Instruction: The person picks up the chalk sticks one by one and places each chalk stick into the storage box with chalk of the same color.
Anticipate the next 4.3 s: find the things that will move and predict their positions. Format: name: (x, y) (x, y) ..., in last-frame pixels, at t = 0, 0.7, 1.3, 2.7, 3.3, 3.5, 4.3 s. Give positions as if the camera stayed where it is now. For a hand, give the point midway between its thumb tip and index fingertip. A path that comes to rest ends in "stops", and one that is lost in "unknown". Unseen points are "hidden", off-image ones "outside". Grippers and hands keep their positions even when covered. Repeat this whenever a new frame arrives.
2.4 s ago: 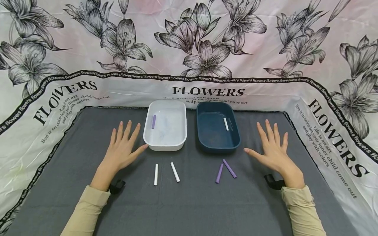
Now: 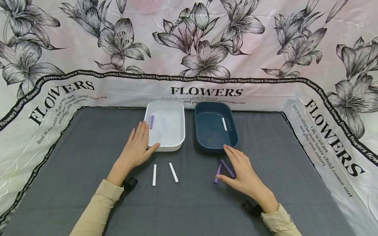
purple chalk stick: (218, 173) (218, 173) (217, 173) (197, 167) (188, 154) (185, 148) (174, 118)
right hand: (222, 161) (219, 173) (218, 172) (198, 165) (189, 153) (186, 147) (176, 118)

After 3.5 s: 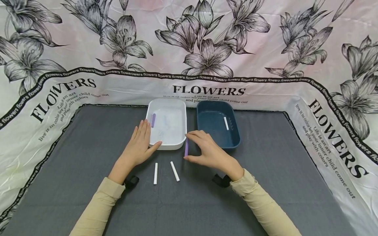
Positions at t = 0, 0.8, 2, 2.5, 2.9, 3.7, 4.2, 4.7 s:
purple chalk stick: (187, 147) (176, 117) (166, 102) (166, 104) (165, 108) (165, 117) (166, 119) (166, 120)
right hand: (188, 146) (178, 117) (169, 101) (170, 103) (168, 108) (167, 117) (166, 120) (167, 121)

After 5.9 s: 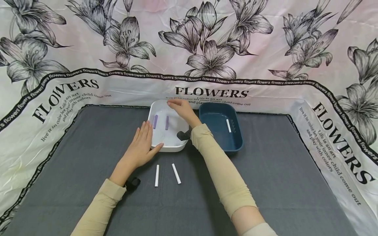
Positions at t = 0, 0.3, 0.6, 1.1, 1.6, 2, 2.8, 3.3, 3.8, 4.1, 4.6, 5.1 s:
purple chalk stick: (232, 171) (232, 171) (232, 171) (232, 171) (232, 171) (232, 171) (232, 171) (232, 171) (232, 173) (231, 172) (222, 172) (210, 172)
right hand: (171, 102) (172, 97) (177, 93) (200, 95) (224, 106) (242, 123) (239, 169) (234, 172) (234, 171) (232, 170) (223, 171) (212, 171)

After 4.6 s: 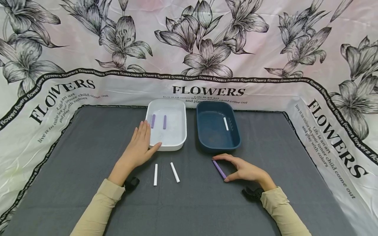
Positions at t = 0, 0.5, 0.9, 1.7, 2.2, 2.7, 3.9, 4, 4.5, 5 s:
purple chalk stick: (220, 170) (208, 170) (198, 170) (186, 158) (184, 137) (182, 119) hidden hidden hidden hidden
right hand: (221, 168) (210, 169) (200, 169) (188, 157) (186, 136) (184, 119) (181, 115) (180, 115) (179, 119) (177, 118)

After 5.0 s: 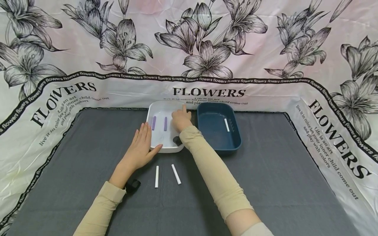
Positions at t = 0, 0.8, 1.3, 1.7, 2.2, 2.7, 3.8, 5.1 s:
left hand: (160, 135) (159, 135) (159, 135) (160, 136) (159, 135) (160, 136) (159, 135) (181, 155)
right hand: (178, 119) (178, 121) (178, 118) (180, 107) (197, 97) (228, 101) (236, 136) unknown

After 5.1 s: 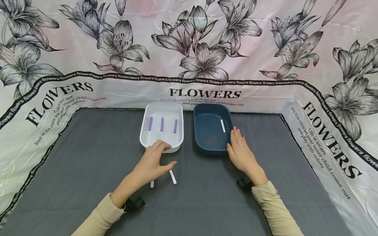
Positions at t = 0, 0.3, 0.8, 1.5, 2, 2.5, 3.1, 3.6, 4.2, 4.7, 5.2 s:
white chalk stick: (172, 176) (172, 176) (172, 174) (177, 176) (184, 172) (191, 166) (204, 155) (210, 142) (214, 121) (214, 112) (213, 113)
left hand: (177, 155) (180, 166) (177, 174) (183, 174) (190, 169) (196, 162) (210, 152) (216, 139) (221, 120) (221, 112) (219, 112)

